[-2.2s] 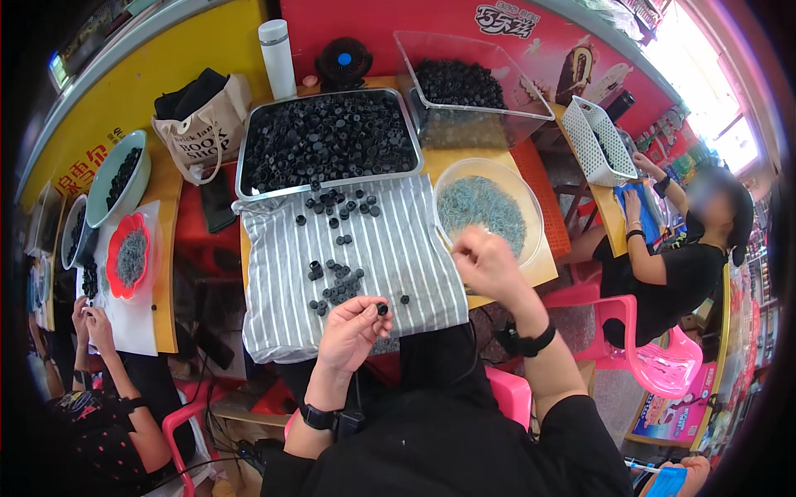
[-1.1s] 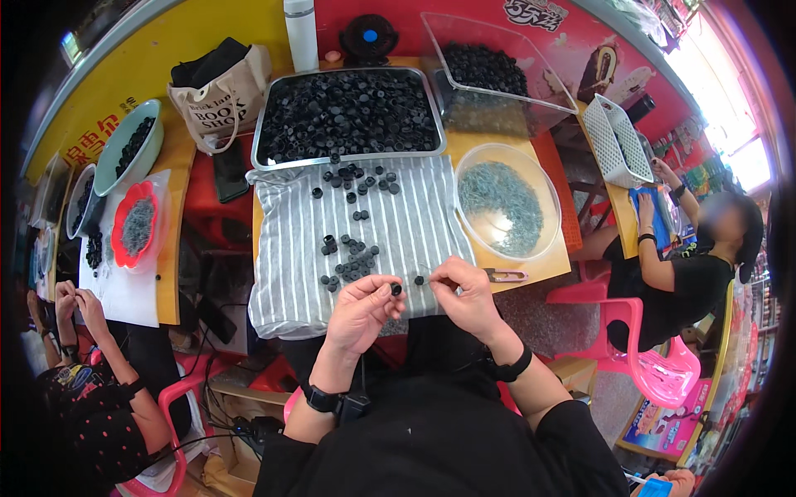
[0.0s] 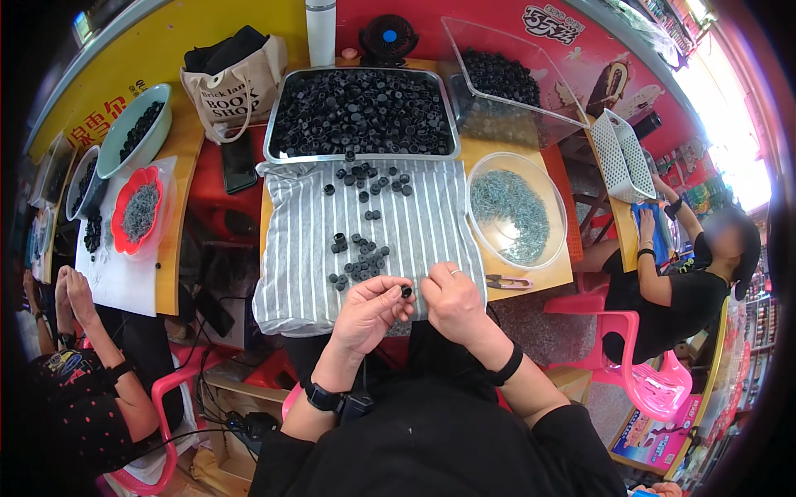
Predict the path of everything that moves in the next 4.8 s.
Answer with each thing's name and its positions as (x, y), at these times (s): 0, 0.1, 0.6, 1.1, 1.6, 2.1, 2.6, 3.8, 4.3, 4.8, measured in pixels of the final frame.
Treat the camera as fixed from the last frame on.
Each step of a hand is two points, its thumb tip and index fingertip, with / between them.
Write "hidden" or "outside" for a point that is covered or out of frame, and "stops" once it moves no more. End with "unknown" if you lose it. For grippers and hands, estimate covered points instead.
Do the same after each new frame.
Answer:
right hand: (435, 293)/(429, 289) (435, 293)/(429, 288) (429, 290)/(424, 276) (429, 288)/(428, 278) (420, 297)/(422, 290) (417, 299)/(418, 291) (414, 302)/(418, 296) (410, 302)/(415, 297) stops

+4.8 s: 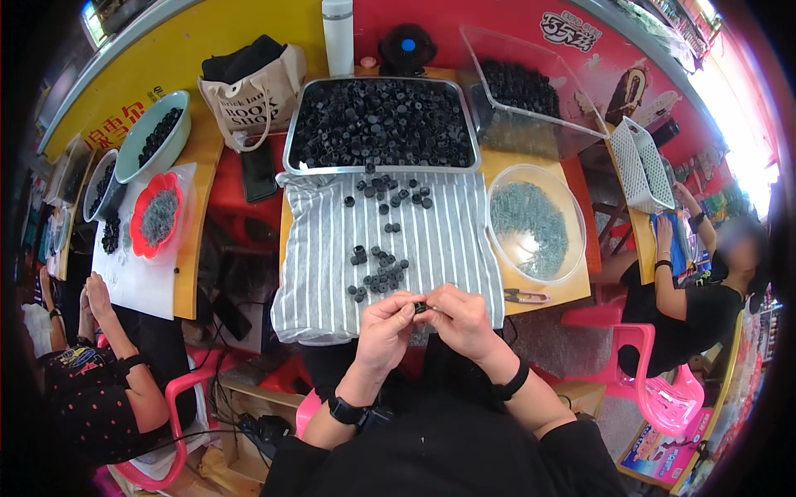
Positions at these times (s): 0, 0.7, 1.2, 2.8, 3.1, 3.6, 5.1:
small dark grey plastic insert: hidden hidden hidden (441, 297) (441, 298) (444, 295) (457, 302)
left hand: (410, 307)/(422, 299) (410, 299)/(420, 277) (428, 306)/(439, 301) (413, 281)/(422, 275) (438, 307)/(438, 291) (442, 302)/(441, 293) (324, 248)/(318, 234)
right hand: (424, 312)/(434, 309) (512, 216)/(520, 196) (449, 264)/(446, 257) (459, 288)/(462, 285) (461, 289)/(463, 288) (455, 294)/(455, 292) (471, 300)/(469, 293)

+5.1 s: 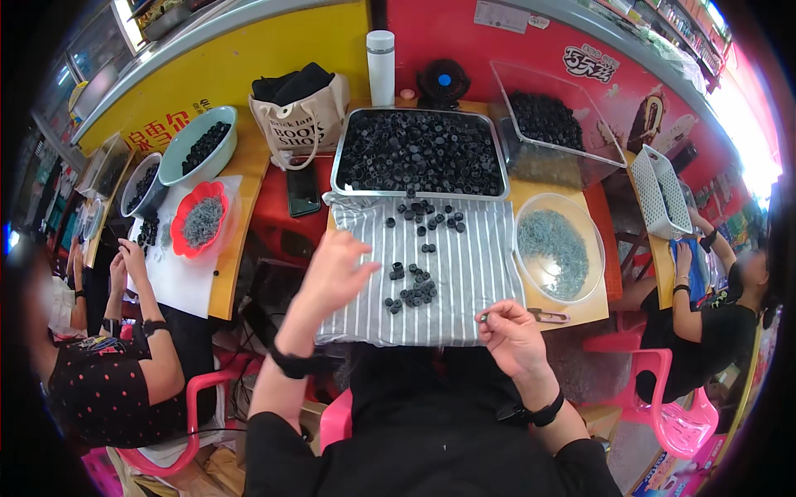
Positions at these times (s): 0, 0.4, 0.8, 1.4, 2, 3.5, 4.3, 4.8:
black plastic cap: (397, 267) (396, 260) (420, 276) (472, 312) (469, 322) (467, 322) (469, 327) (468, 329)
left hand: (365, 262)/(361, 250) (402, 267)/(398, 261) (464, 314)/(471, 306) (461, 318)/(468, 300) (457, 329)/(464, 313) (448, 321)/(457, 311) (456, 329)/(461, 318) (458, 333)/(464, 322)
right hand: (496, 315)/(495, 309) (494, 320)/(492, 312) (504, 314)/(505, 309) (493, 326)/(495, 315) (473, 332)/(479, 323) (473, 330)/(479, 321) (468, 337)/(476, 333) (468, 342)/(474, 336)

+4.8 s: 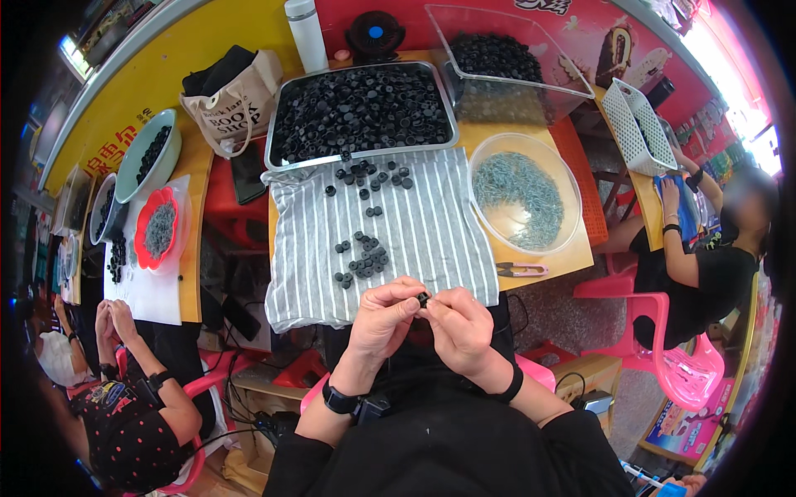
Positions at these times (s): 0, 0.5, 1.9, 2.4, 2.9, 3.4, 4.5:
left hand: (415, 303)/(420, 290) (407, 289)/(420, 278) (410, 298)/(414, 286) (409, 305)/(415, 294) (411, 308)/(417, 298) (412, 298)/(419, 295) (417, 291)/(429, 278)
right hand: (428, 311)/(431, 305) (425, 306)/(436, 302) (427, 306)/(429, 300) (428, 312)/(426, 308) (418, 313)/(432, 306) (424, 306)/(434, 305) (350, 178)/(338, 162)

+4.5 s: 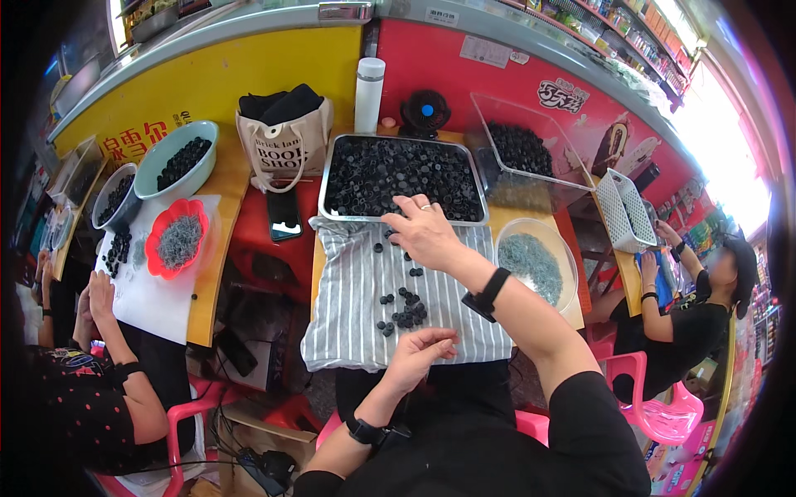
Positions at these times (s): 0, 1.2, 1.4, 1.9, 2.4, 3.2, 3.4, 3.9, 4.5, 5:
black plastic cap: hidden hidden hidden hidden hidden (468, 309) (468, 310) (451, 339) (444, 334) (443, 334)
right hand: (397, 238)/(390, 221) (395, 209)/(406, 205) (391, 213)/(399, 205) (390, 208)/(401, 207) (400, 207)/(418, 208) (481, 317)/(480, 307) (473, 318)/(476, 307) (463, 346)/(466, 333) (480, 329)/(480, 325) (510, 300)/(508, 297)

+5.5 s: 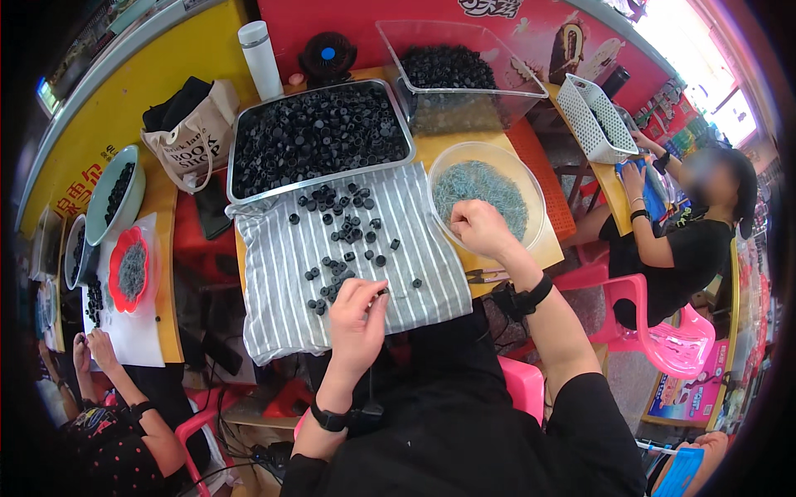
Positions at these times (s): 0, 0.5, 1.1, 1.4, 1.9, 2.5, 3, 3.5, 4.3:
black plastic cap: (382, 291) (386, 283) (392, 273) (392, 273) (392, 273) (392, 273) (392, 273) (392, 273) (402, 281)
small dark grey plastic insert: (417, 283) (414, 285) (411, 287) (407, 295) (399, 309) (403, 317) (413, 309) (429, 286) (440, 287)
left hand: (383, 301)/(386, 285) (421, 297)/(414, 280) (416, 292)/(413, 280) (413, 297)/(411, 284) (411, 304)/(411, 295) (415, 312)/(415, 301) (419, 316)/(418, 301) (396, 298)/(389, 278) (402, 291)/(403, 278)
right hand: (458, 226)/(457, 226) (458, 221)/(454, 215) (440, 266)/(438, 264) (424, 288)/(423, 286) (424, 300)/(420, 298) (426, 306)/(425, 306) (431, 308)/(425, 294) (440, 293)/(436, 281) (445, 291)/(439, 280)

